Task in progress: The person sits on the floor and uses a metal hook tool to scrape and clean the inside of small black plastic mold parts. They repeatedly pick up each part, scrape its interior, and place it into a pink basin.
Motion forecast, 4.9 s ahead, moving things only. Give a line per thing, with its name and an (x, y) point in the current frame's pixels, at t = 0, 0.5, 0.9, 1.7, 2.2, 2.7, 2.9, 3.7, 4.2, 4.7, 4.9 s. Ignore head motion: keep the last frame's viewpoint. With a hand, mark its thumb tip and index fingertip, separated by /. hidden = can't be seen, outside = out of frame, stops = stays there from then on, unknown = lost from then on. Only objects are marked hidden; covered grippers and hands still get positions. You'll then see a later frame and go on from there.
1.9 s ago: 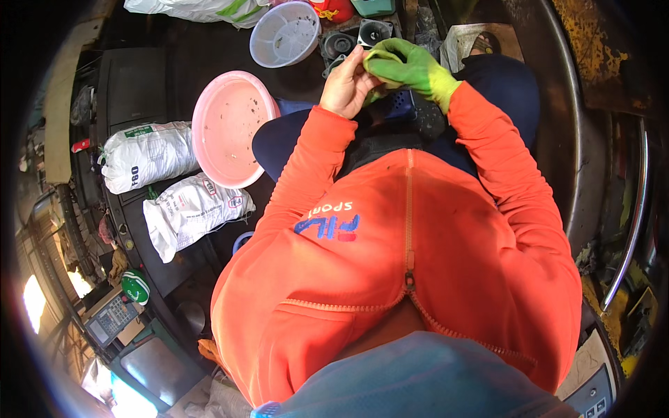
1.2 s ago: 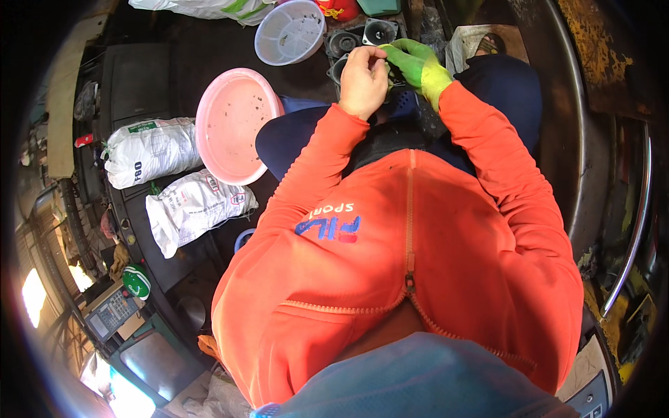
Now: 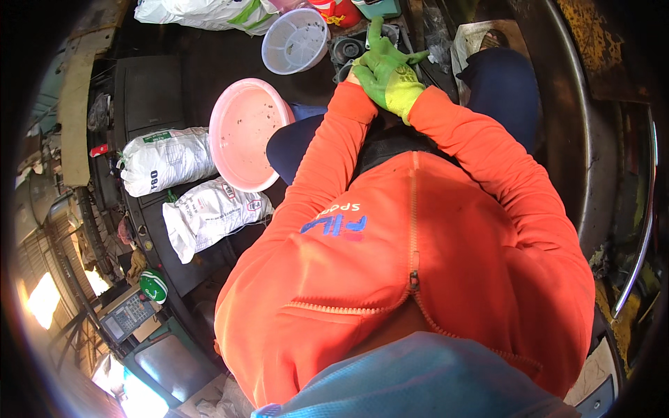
left hand: (397, 83)/(402, 67) (374, 39)/(390, 28) (421, 47)/(445, 48) (332, 11)/outside (236, 21)/outside (354, 17)/outside (353, 29)/(338, 15) (332, 6)/outside outside unknown
right hand: (357, 68)/(360, 59) (352, 70)/(356, 65) (355, 92)/(356, 88) (357, 57)/(354, 37) (356, 81)/(356, 75) (351, 61)/(346, 44) (351, 68)/(345, 57) (351, 101)/(349, 97) (361, 101)/(364, 106) unknown

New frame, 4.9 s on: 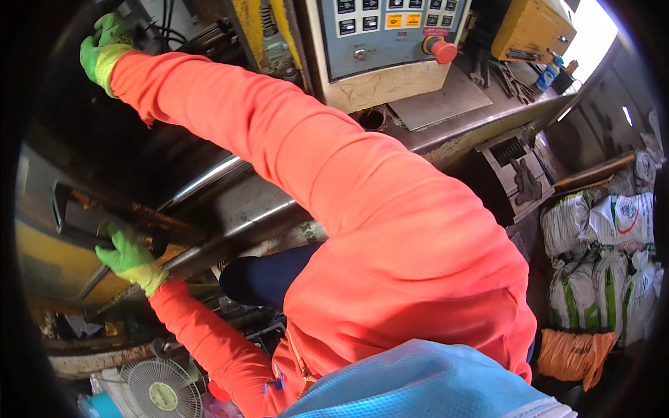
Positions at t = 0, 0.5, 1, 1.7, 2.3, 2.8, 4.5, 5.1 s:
yellow sliding machine door with window: (68, 230) (55, 273) (61, 273) (76, 275) (77, 277) (104, 323) (106, 220) (144, 160)
black plastic horn-shaped part: hidden hidden hidden hidden hidden (150, 321) outside outside
left hand: (108, 226)/(105, 224) (96, 270)/(91, 268) (96, 275)/(89, 272) (93, 273)/(88, 271) (95, 263)/(87, 264) (179, 360)/(159, 365) (285, 372)/(274, 365) (277, 360)/(277, 347)
right hand: (88, 51)/(96, 40) (106, 64)/(111, 52) (144, 34)/(147, 29) (135, 44)/(145, 40) (147, 3)/(156, 3) (158, 336)/(155, 352) (116, 241)/(99, 214) (141, 198)/(122, 181)

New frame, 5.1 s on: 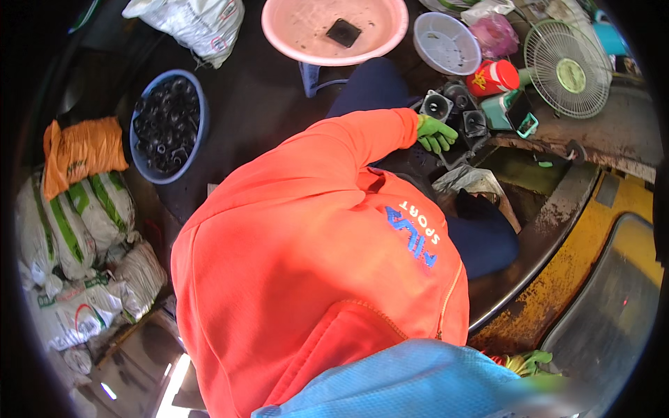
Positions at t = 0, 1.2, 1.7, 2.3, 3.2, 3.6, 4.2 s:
left hand: (456, 136)/(451, 145) (444, 145)/(438, 149) (428, 140)/(424, 146) (427, 134)/(424, 139) (442, 119)/(443, 125) (432, 91)/(441, 89) (441, 98)/(442, 109)
right hand: (560, 339)/(568, 354) (559, 340)/(571, 360) (541, 361)/(555, 372) (543, 360)/(555, 373) (543, 358)/(554, 372) (550, 336)/(557, 347) (541, 142)/(535, 144)

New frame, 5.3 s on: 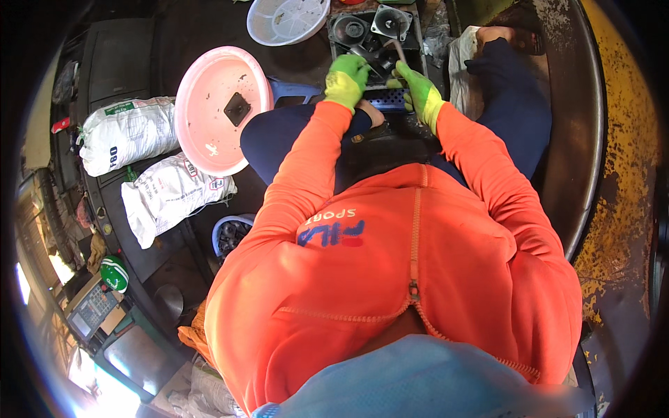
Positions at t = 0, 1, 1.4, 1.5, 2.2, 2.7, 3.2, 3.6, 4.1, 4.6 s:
black plastic horn-shaped part: (371, 61) (388, 71) (377, 70) (368, 64) (357, 71) (357, 75) (355, 67) (373, 57) (385, 59) (384, 60)
bent metal hook tool: (400, 54) (408, 57) (417, 55) (401, 51) (363, 62) (358, 62) (374, 65) (395, 50) (398, 70) (423, 44)
left hand: (367, 69)/(364, 65) (394, 67)/(391, 57) (388, 80)/(371, 62) (384, 82)/(365, 55) (369, 81)/(350, 61) (372, 84)/(353, 63) (371, 74)/(352, 53) (388, 61)/(376, 49) (399, 65)/(389, 53) (399, 64)/(387, 53)
right hand: (399, 68)/(394, 76) (401, 67)/(399, 72) (398, 64)/(397, 68) (390, 68)/(387, 73) (384, 85)/(381, 77) (382, 88)/(380, 81) (393, 84)/(392, 82) (414, 84)/(413, 76) (417, 86)/(419, 83) (415, 80)/(417, 82)

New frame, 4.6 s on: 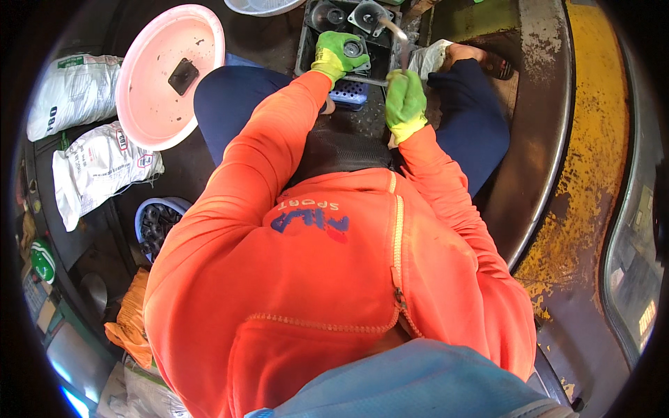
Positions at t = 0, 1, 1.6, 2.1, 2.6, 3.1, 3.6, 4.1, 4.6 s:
black plastic horn-shaped part: (353, 51) (355, 51) (354, 50) (343, 28) (355, 35) (361, 39) (358, 39) (356, 37) (352, 46)
bent metal hook tool: (402, 44) (441, 40) (383, 49) (383, 51) (420, 44) (398, 53) (401, 55) (388, 59) (402, 48)
left hand: (367, 58)/(358, 45) (368, 60)/(360, 45) (368, 59)/(360, 45) (357, 27)/(354, 12) (363, 29)/(372, 17) (376, 35)/(381, 23) (378, 39)/(381, 28) (380, 49)/(374, 30) (384, 54)/(379, 29)
right hand: (384, 76)/(383, 79) (397, 71)/(397, 75) (385, 74)/(391, 80) (398, 84)/(399, 67) (415, 96)/(419, 69) (412, 97)/(409, 76) (398, 99)/(393, 85) (403, 97)/(402, 79) (414, 99)/(418, 76)

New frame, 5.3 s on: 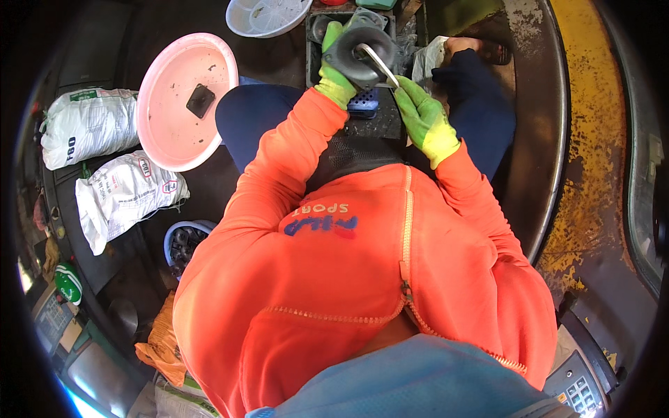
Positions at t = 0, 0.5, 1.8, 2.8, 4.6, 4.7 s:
bent metal hook tool: (379, 64) (388, 57) (393, 64) (383, 78) (401, 56) (438, 53)
left hand: (386, 54)/(382, 36) (376, 47)/(376, 33) (368, 47)/(372, 31) (377, 51)/(376, 37) (378, 46)/(377, 30) (356, 32)/(365, 24)
right hand: (399, 95)/(395, 82) (404, 99)/(399, 91) (413, 102)/(408, 90) (407, 106)/(398, 105) (424, 112)/(417, 100) (436, 111)/(428, 98)

